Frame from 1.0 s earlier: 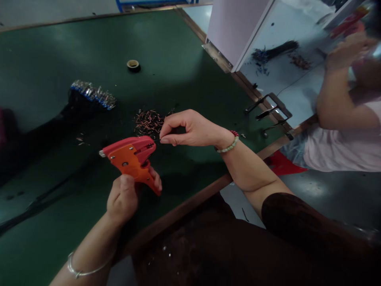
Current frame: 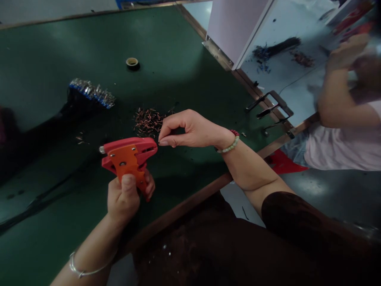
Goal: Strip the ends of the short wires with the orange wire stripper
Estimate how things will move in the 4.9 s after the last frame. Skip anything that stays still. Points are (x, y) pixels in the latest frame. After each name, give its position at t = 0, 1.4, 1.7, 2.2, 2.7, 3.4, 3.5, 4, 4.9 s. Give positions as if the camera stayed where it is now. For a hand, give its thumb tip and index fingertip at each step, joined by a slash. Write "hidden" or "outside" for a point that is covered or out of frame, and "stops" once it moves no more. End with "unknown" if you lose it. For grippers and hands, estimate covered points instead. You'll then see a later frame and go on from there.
orange and red wire stripper: hidden (129, 157) (95, 154) (86, 156) (92, 155) (94, 156) (92, 156) (84, 156) (117, 159)
short black wire piece: (157, 143) (163, 129) (157, 138) (144, 161) (144, 165) (146, 165) (146, 165) (156, 138) (140, 158)
right hand: (159, 143)/(163, 145) (162, 125)/(168, 129) (157, 140)/(165, 144) (150, 161)/(156, 164) (147, 167)/(157, 170) (148, 168)/(158, 173) (150, 168)/(160, 172) (154, 143)/(170, 148) (135, 163)/(150, 165)

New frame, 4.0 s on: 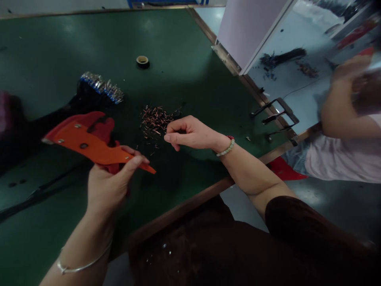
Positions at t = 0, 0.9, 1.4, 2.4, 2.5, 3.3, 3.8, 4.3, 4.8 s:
orange and red wire stripper: (93, 148) (124, 153) (126, 155) (126, 157) (127, 157) (127, 156) (101, 150) (111, 150) (127, 154)
short black wire piece: (165, 135) (148, 154) (148, 156) hidden hidden hidden hidden (158, 142) (159, 138)
left hand: (139, 153)/(133, 152) (155, 167)/(147, 162) (156, 169)/(152, 163) (159, 165)/(148, 168) (158, 166)/(148, 170) (153, 165)/(141, 170) (147, 157)/(139, 158) (150, 164)/(147, 161) (159, 170)/(156, 163)
right hand: (163, 140)/(177, 146) (143, 159)/(157, 162) (140, 164)/(161, 163) (140, 166)/(159, 165) (140, 165)/(159, 165) (140, 166)/(156, 166) (144, 160)/(156, 164) (156, 137)/(164, 148) (157, 132)/(170, 145)

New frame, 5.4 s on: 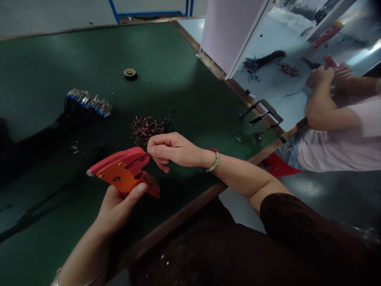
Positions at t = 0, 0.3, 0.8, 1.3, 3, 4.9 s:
orange and red wire stripper: (122, 174) (122, 176) (122, 177) (120, 177) (87, 170) hidden
short black wire piece: (148, 154) (148, 155) (148, 156) (147, 156) (140, 160) (135, 172)
left hand: (147, 183)/(153, 183) (144, 183)/(152, 185) (145, 182)/(149, 190) (152, 183)/(149, 194) (137, 171)/(130, 165) unknown
right hand: (143, 152)/(157, 160) (142, 154)/(158, 161) (142, 155)/(159, 161) (141, 159)/(157, 162) (146, 160)/(151, 164) (135, 179)/(140, 179)

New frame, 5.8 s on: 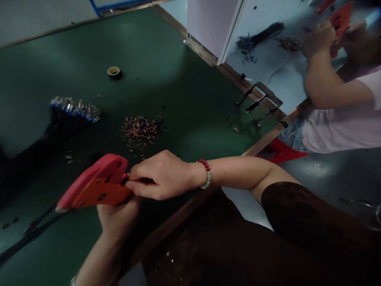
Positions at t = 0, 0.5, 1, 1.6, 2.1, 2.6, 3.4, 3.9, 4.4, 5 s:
orange and red wire stripper: (101, 190) (102, 188) (104, 184) (90, 177) (43, 185) (89, 176) (162, 104) (161, 110) (170, 100) (157, 110)
left hand: (142, 181)/(131, 183) (138, 180)/(129, 186) (136, 178)/(128, 189) (137, 175)/(126, 171) (99, 178)/(94, 174) (128, 185)/(122, 163) (145, 173)/(121, 156) (138, 139)/(124, 126) (167, 187)/(166, 160) (186, 172)/(179, 150)
right hand: (126, 187)/(135, 190) (124, 186)/(137, 189) (125, 185)/(140, 188) (129, 172)/(139, 177) (144, 131)/(140, 132) (139, 190)/(115, 164) (149, 121)/(146, 110) (151, 122)/(148, 116) (160, 110)/(156, 104) (156, 127)/(149, 123)

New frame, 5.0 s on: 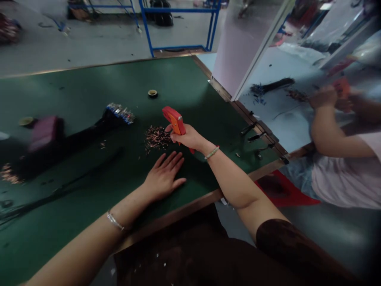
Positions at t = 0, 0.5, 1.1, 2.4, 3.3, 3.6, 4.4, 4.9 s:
orange and red wire stripper: (176, 125) (180, 122) (160, 179) (161, 176) stops
bunch of short black wires: (113, 157) (113, 157) (97, 158) (142, 173) (115, 164) (111, 161) (90, 162) (81, 155)
single short black wire: hidden hidden hidden hidden hidden hidden (161, 152) (181, 134)
left hand: (186, 180)/(185, 160) (109, 167)/(100, 157) (94, 155)/(100, 148) (140, 166)/(140, 166) (113, 163)/(110, 165) (106, 163)/(104, 168) (87, 162)/(86, 169) (80, 160)/(80, 165)
right hand: (172, 137)/(168, 132) (170, 131)/(173, 132) (158, 186)/(160, 172) (146, 181)/(147, 186) (152, 167)/(161, 172) (150, 168)/(159, 173) (159, 152)/(178, 159) (184, 129)/(201, 139)

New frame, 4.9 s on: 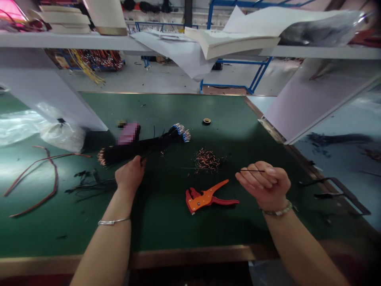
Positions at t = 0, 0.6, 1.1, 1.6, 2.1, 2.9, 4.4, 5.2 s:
bunch of short black wires: (144, 156) (141, 141) hidden hidden hidden hidden hidden hidden
single short black wire: (252, 171) (315, 145) (333, 149) (323, 147) (314, 149) (252, 169) (207, 188) (209, 186)
left hand: (143, 160)/(139, 164) (133, 157)/(128, 159) (151, 161)/(149, 154) (177, 160)/(167, 148) (185, 158)/(179, 148) (230, 135)/(234, 127) (203, 190)/(203, 190) (204, 192)/(202, 195)
right hand: (266, 170)/(272, 181) outside/(373, 173) (357, 158)/(356, 168) (336, 151)/(334, 163) (319, 147)/(313, 161) (250, 175)/(258, 189) (210, 187)/(208, 187) (210, 187)/(209, 190)

